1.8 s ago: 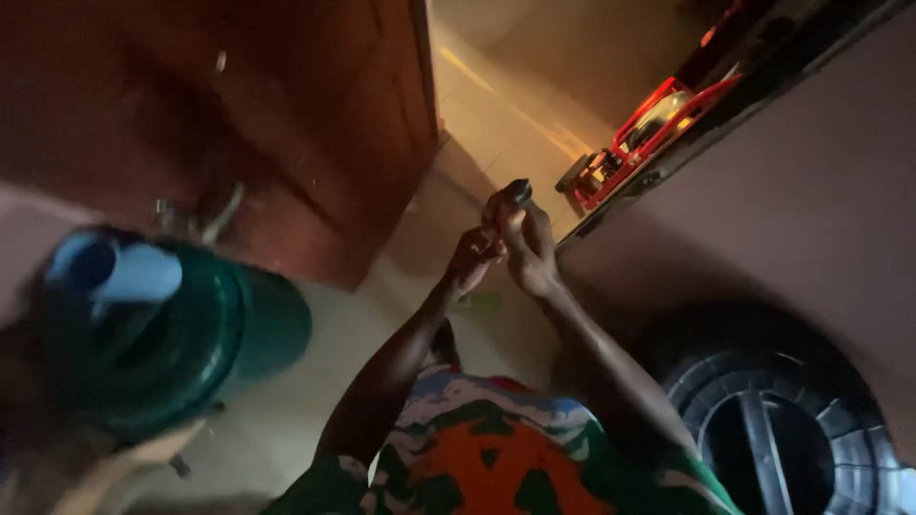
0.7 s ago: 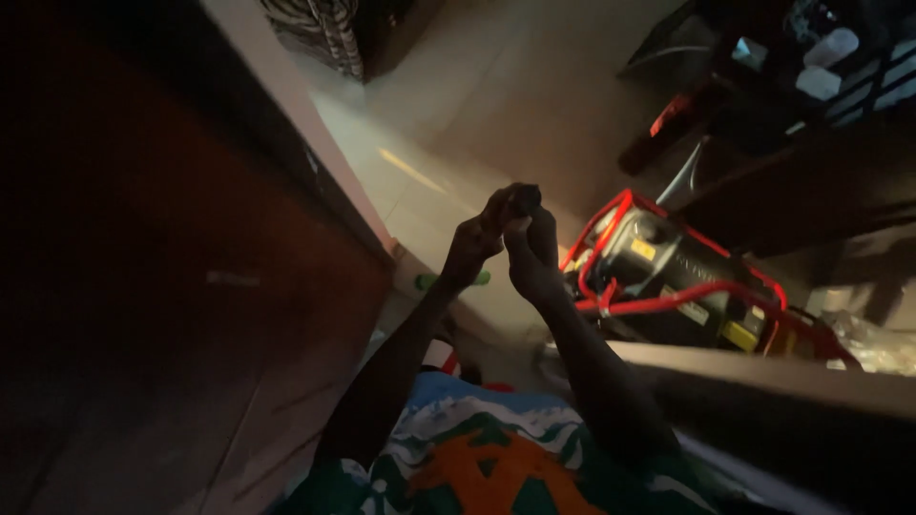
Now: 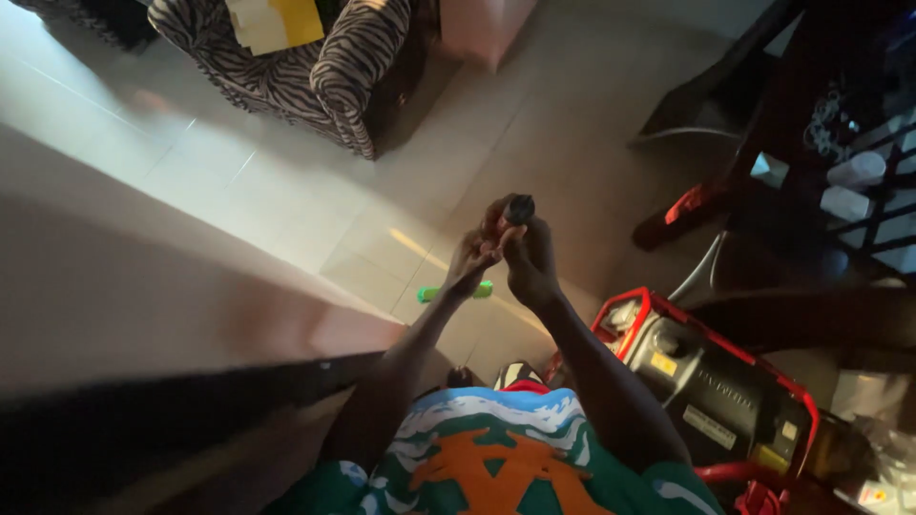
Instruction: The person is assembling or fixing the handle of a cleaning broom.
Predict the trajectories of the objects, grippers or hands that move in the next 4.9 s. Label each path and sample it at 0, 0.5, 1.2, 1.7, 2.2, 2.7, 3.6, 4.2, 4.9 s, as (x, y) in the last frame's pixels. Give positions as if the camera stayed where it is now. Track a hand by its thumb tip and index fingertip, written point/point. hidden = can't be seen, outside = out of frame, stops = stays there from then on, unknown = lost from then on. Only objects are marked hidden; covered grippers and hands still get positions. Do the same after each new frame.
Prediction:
broom with red handle and green head: (487, 250) (513, 134) (483, 39) outside outside outside outside outside outside
left hand: (499, 251)/(497, 246) (519, 147)/(513, 151) (501, 56)/(497, 54) (452, 19)/(448, 15) outside (366, 10)/(359, 14) (316, 17)/(312, 19) outside outside
right hand: (513, 226)/(500, 230) (554, 53)/(534, 82) outside outside outside outside outside outside outside

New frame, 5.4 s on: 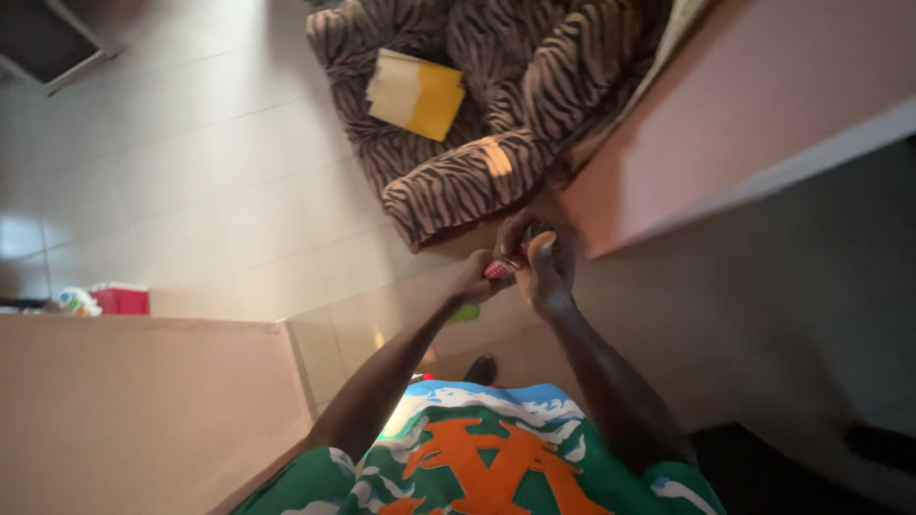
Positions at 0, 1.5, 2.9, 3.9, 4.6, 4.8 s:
broom with red handle and green head: (495, 270) (167, 116) outside outside outside outside
left hand: (517, 278)/(514, 269) (233, 139)/(235, 138) outside outside outside outside
right hand: (551, 239)/(513, 249) (71, 22)/(109, 66) outside outside outside outside

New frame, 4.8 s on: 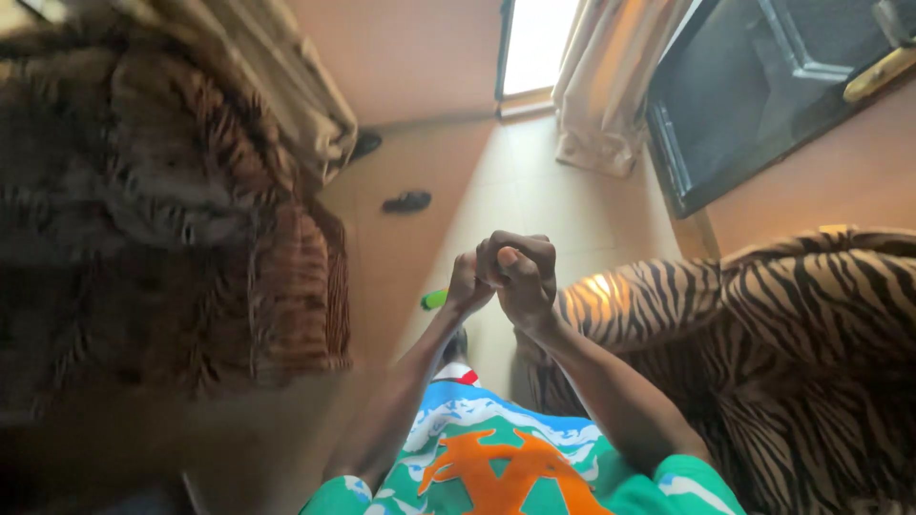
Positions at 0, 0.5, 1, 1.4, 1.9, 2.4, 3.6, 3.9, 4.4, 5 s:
broom with red handle and green head: (478, 279) (513, 85) outside outside outside outside outside outside outside outside
beige satin door curtain: (615, 79) (615, 79) (615, 79) (615, 79) outside outside hidden hidden hidden outside
left hand: (508, 272)/(500, 268) (533, 122)/(525, 119) outside outside outside outside outside outside outside outside
right hand: (511, 249)/(500, 280) outside/(539, 29) outside outside outside outside outside outside outside outside

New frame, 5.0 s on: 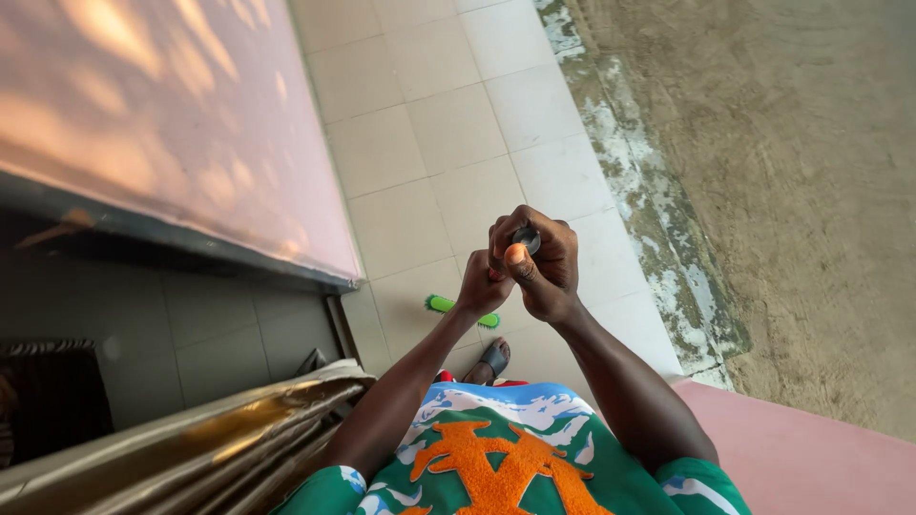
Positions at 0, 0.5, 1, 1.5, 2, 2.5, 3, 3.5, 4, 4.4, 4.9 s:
broom with red handle and green head: (495, 275) (396, 321) (360, 337) (386, 317) (387, 334) (415, 387) (422, 409) (341, 418) (293, 457) (316, 491) outside
left hand: (515, 268)/(508, 273) (437, 312)/(432, 312) (412, 319)/(407, 322) (436, 310)/(428, 314) (429, 340)/(426, 334) (450, 390)/(447, 389) (453, 408)/(453, 407) (394, 422)/(393, 413) (341, 460)/(339, 452) (364, 478)/(365, 479) (354, 503)/(351, 504)
right hand: (517, 256)/(509, 258) (358, 338)/(376, 316) (301, 357)/(331, 335) (334, 320)/(366, 311) (334, 335)/(370, 337) (390, 424)/(410, 413) (392, 470)/(415, 451) (260, 481)/(305, 457) (231, 514)/(264, 494) outside outside

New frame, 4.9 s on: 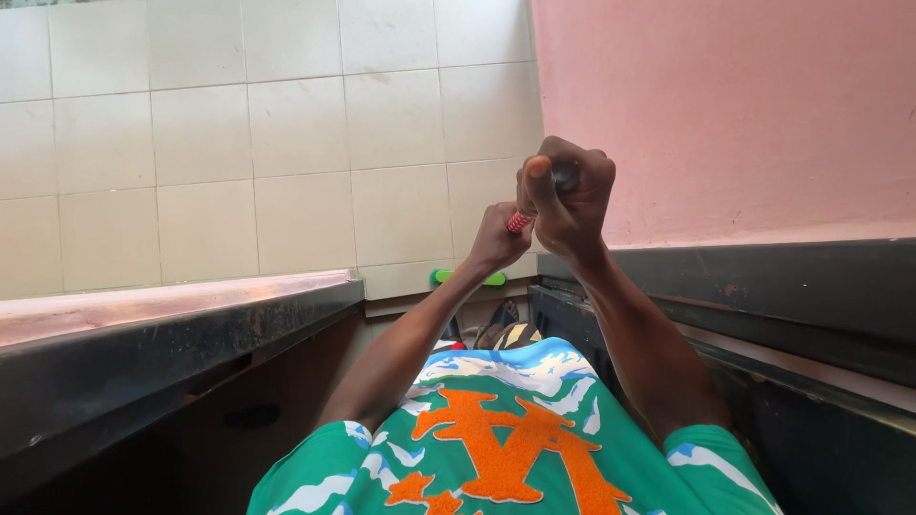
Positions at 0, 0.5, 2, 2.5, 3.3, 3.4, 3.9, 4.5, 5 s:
broom with red handle and green head: (515, 225) (486, 199) (563, 201) (514, 215) (384, 245) (373, 242) (369, 256) (412, 194) (480, 121)
left hand: (527, 223)/(528, 227) (522, 194)/(513, 185) (585, 193)/(577, 189) (533, 213)/(526, 207) (429, 223)/(416, 219) (423, 213)/(405, 218) (402, 239)/(395, 245) (454, 182)/(446, 184) (510, 116)/(502, 120)
right hand: (540, 174)/(539, 196) (488, 213)/(505, 226) (600, 201)/(593, 212) (537, 184)/(543, 209) (336, 240)/(362, 250) (317, 257)/(348, 262) (294, 237)/(337, 252) (383, 148)/(411, 181) (488, 63)/(497, 116)

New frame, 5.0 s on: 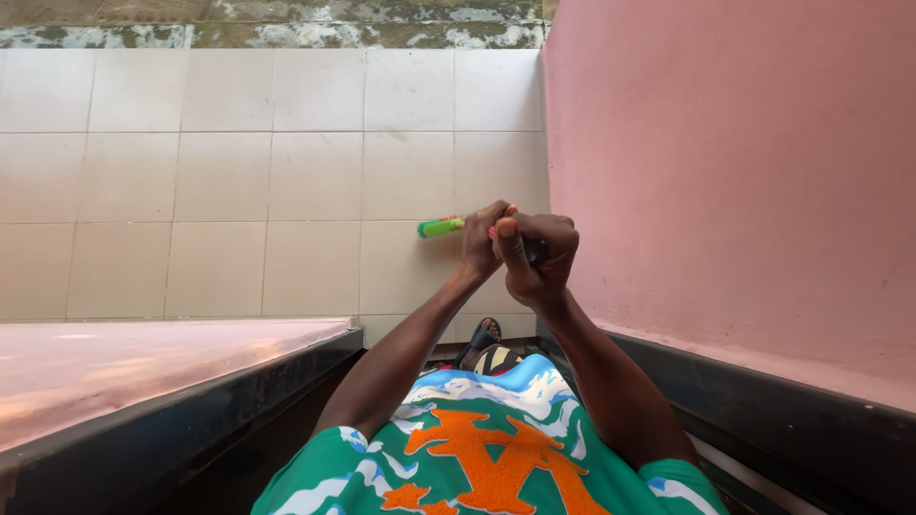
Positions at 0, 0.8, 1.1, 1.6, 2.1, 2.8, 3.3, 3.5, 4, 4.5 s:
broom with red handle and green head: (492, 233) (573, 220) (609, 232) (605, 187) (584, 172) (534, 121) (484, 97) (471, 108) (450, 105) (393, 158)
left hand: (519, 218)/(511, 218) (583, 221)/(571, 221) (625, 250)/(618, 243) (613, 200)/(609, 197) (589, 196)/(582, 195) (549, 151)/(541, 153) (501, 133)/(495, 136) (490, 137)/(483, 137) (477, 124)/(467, 129) (432, 159)/(418, 166)
right hand: (504, 218)/(509, 247) (623, 159)/(607, 209) (669, 147)/(656, 205) (651, 139)/(643, 174) (623, 71)/(621, 126) (558, 11)/(562, 70) outside/(500, 40) outside/(482, 54) (439, 10)/(461, 60) (373, 113)/(404, 143)

